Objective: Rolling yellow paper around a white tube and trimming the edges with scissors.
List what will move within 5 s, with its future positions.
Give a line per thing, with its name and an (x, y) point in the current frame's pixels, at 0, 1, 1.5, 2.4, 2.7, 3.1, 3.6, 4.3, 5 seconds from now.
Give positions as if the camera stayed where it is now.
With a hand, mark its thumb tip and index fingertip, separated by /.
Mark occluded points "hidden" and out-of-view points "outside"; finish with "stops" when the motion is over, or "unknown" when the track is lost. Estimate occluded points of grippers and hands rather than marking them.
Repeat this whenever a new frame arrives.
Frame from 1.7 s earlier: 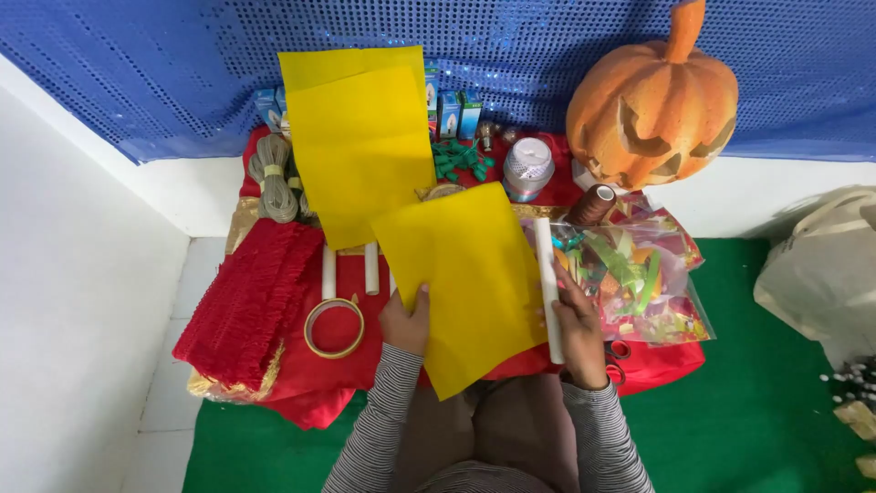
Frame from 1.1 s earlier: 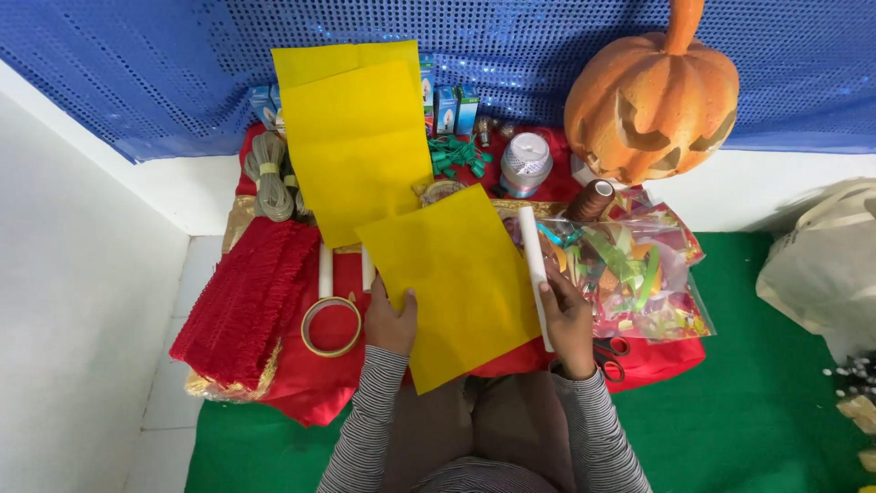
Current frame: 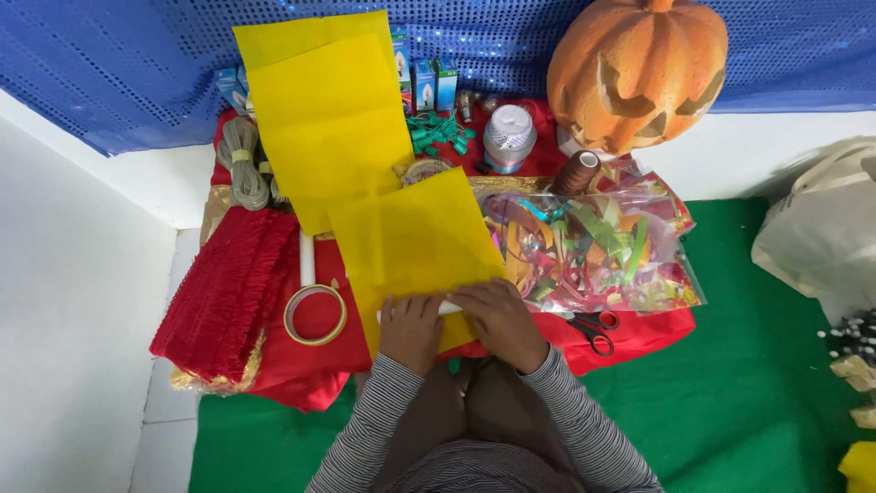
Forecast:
yellow paper sheet: (418, 260) (399, 254) (401, 247) (406, 251) (388, 240) (380, 229) (391, 232) stops
white tube: (441, 307) (437, 283) (430, 274) (423, 294) (405, 273) (401, 267) (403, 273) (405, 293) (405, 293)
roll of masking tape: (315, 315) (315, 315) (315, 315) (294, 312) (314, 315) (353, 321) (398, 325) (417, 330) (413, 332)
left hand: (441, 321)/(441, 295) (427, 293)/(424, 273) (413, 288)/(393, 257) (327, 320)/(317, 316) (340, 336)/(327, 326) (374, 343)/(362, 332) (422, 342)/(408, 329) (439, 346)/(428, 336) (443, 337)/(421, 337)
right hand: (467, 312)/(449, 300) (484, 278)/(494, 257) (437, 291)/(433, 265) (417, 302)/(416, 283) (400, 280)/(400, 264) (397, 282)/(394, 252) (446, 288)/(431, 266) (452, 309)/(454, 310) (465, 326)/(469, 329)

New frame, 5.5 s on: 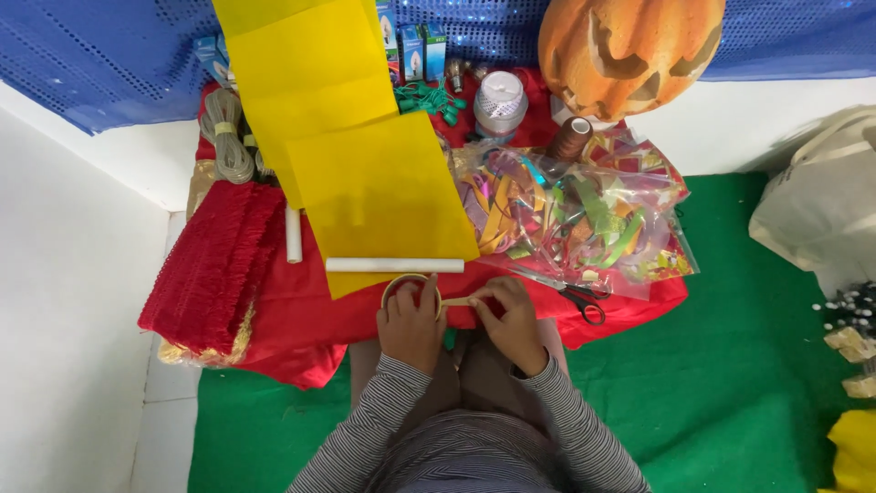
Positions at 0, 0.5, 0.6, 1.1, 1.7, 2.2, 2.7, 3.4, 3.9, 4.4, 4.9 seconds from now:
roll of masking tape: (411, 300) (418, 299) (423, 297) (426, 295) (428, 293) (428, 295) (431, 301) (441, 306) stops
black-handled scissors: (567, 290) (567, 290) (567, 290) (572, 292) (574, 295) (565, 319) (541, 328) (525, 334) (520, 327) stops
left hand: (442, 306)/(431, 276) (462, 300)/(450, 293) (467, 298)/(454, 291) (481, 295)/(452, 294) (487, 287)/(480, 288) (482, 285)/(482, 284) (478, 277)/(477, 275) (480, 278)/(479, 278) (483, 272)/(481, 269) stops
right hand: (473, 299)/(473, 298) (486, 297)/(481, 293) (494, 300)/(486, 289) (605, 312)/(598, 302) (590, 317)/(591, 290) (584, 353)/(585, 325) (569, 365)/(552, 328) (538, 372)/(523, 342) (532, 359)/(518, 337) (534, 352)/(519, 336) (538, 351)/(520, 336)

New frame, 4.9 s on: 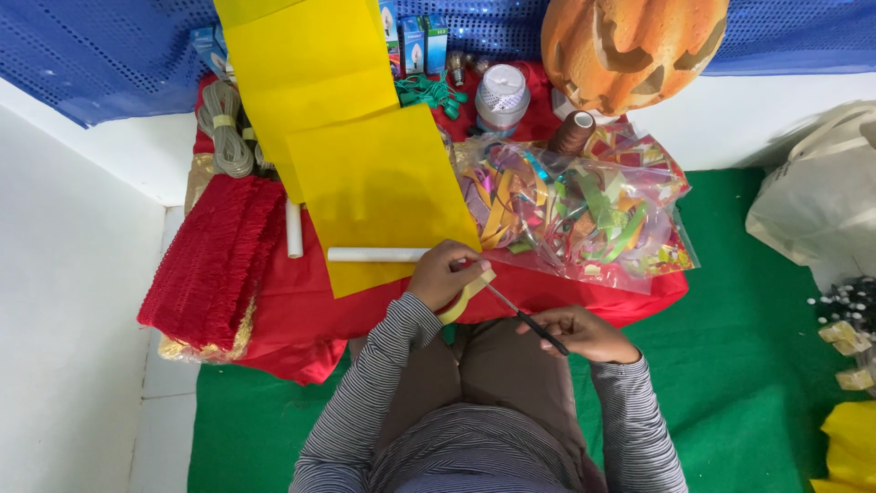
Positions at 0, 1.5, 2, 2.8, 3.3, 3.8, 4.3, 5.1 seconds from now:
black-handled scissors: (521, 315) (537, 250) (599, 244) (561, 238) (514, 279) (494, 281) (503, 273) (531, 266)
left hand: (485, 262)/(481, 260) (487, 272)/(488, 260) (487, 273)/(493, 254) (486, 274)/(494, 252) (477, 267)/(484, 248) (470, 324)/(467, 299) (463, 320)/(461, 295) (470, 296)/(470, 289)
right hand: (539, 343)/(522, 329) (500, 263)/(526, 251) (584, 256)/(602, 249) (570, 267)/(586, 243) (496, 305)/(520, 277) (484, 296)/(498, 280) (487, 297)/(504, 279) (497, 296)/(522, 280)

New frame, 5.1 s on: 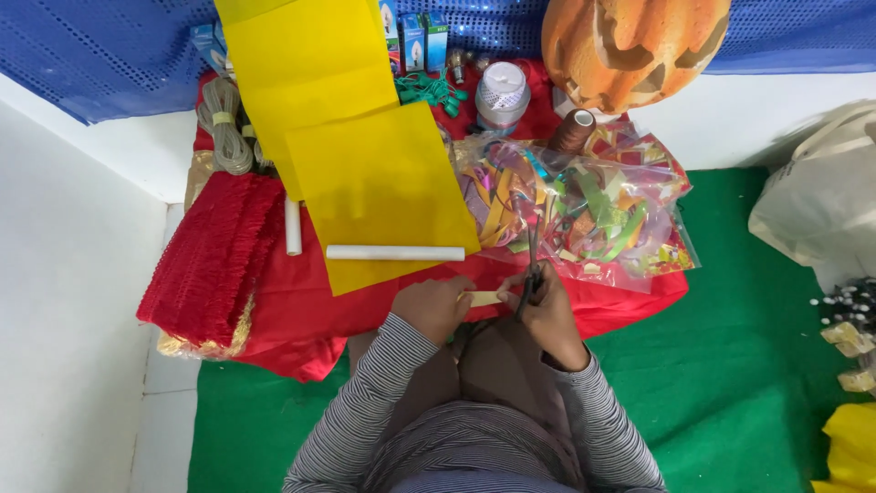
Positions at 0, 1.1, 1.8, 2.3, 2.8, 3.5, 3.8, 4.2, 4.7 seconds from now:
black-handled scissors: (532, 264) (562, 274) (520, 335) (508, 318) stops
left hand: (471, 294)/(471, 287) (477, 278)/(466, 285) stops
right hand: (498, 294)/(523, 278) (535, 300)/(534, 283) (509, 374)/(523, 364) (508, 346)/(506, 351) stops

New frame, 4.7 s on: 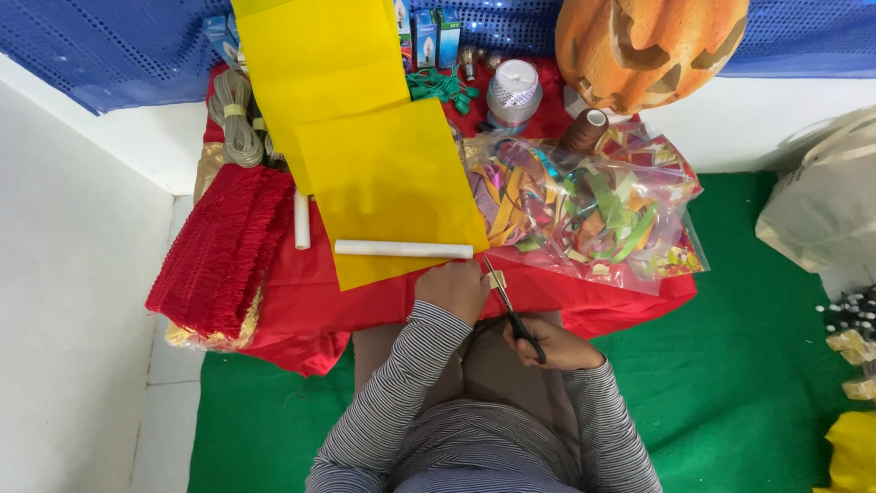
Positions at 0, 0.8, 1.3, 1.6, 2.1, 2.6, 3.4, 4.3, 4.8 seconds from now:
black-handled scissors: (512, 314) (545, 282) (553, 275) (553, 276) (531, 308) (520, 296) (518, 294) (512, 263) (574, 217)
left hand: (486, 276)/(472, 283) (487, 276)/(475, 251) (486, 276)/(474, 249) (487, 276)/(475, 252) (484, 274)/(481, 244) (486, 274)/(485, 246) (479, 265)/(474, 261) (485, 277)/(474, 272) (486, 282)/(476, 252)
right hand: (512, 338)/(512, 348) (528, 309)/(531, 316) (541, 294)/(543, 315) (559, 286)/(544, 313) (516, 340)/(533, 340) (519, 331)/(540, 304) (533, 330)/(542, 304) (492, 281)/(497, 274) (574, 252)/(578, 233)

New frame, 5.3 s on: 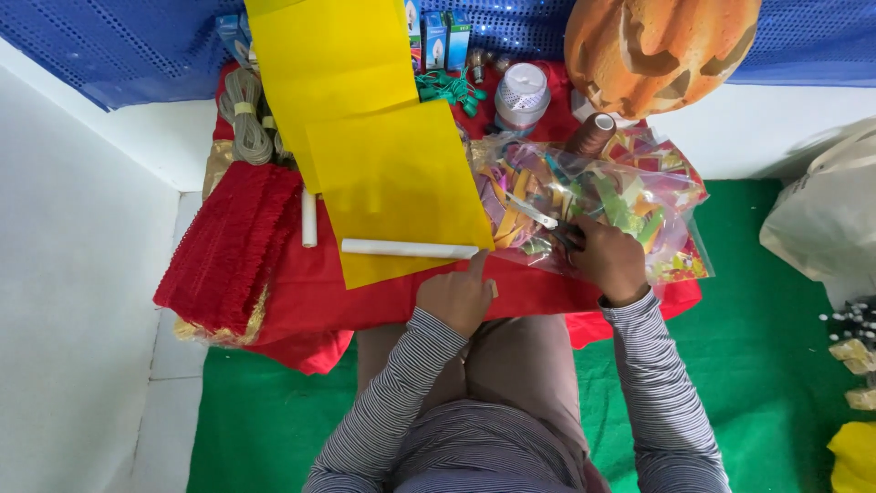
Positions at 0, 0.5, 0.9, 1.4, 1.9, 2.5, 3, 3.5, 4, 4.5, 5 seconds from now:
roll of masking tape: (454, 297) (454, 297) (452, 297) (446, 303) (330, 286) (302, 275) stops
black-handled scissors: (556, 226) (561, 222) (654, 218) (550, 281) (511, 285) (521, 278) (531, 285) (701, 259) (733, 259) (540, 284) (546, 274)
left hand: (488, 281)/(480, 252) (490, 279)/(481, 252) (480, 279)/(482, 252) (470, 324)/(485, 278) (357, 300)/(345, 249) (334, 281)/(317, 244) (331, 277)/(315, 247) (353, 275)/(332, 246) (364, 275)/(343, 245) (367, 277)/(351, 243) (388, 281)/(385, 256)
right hand: (575, 253)/(574, 226) (578, 248)/(580, 221) (618, 236)/(634, 211) (565, 309)/(557, 273) (529, 317)/(520, 277) (542, 304)/(527, 257) (548, 315)/(541, 272) (680, 280)/(708, 273) (715, 280)/(738, 271) (558, 288)/(546, 278) (561, 277)/(567, 271)

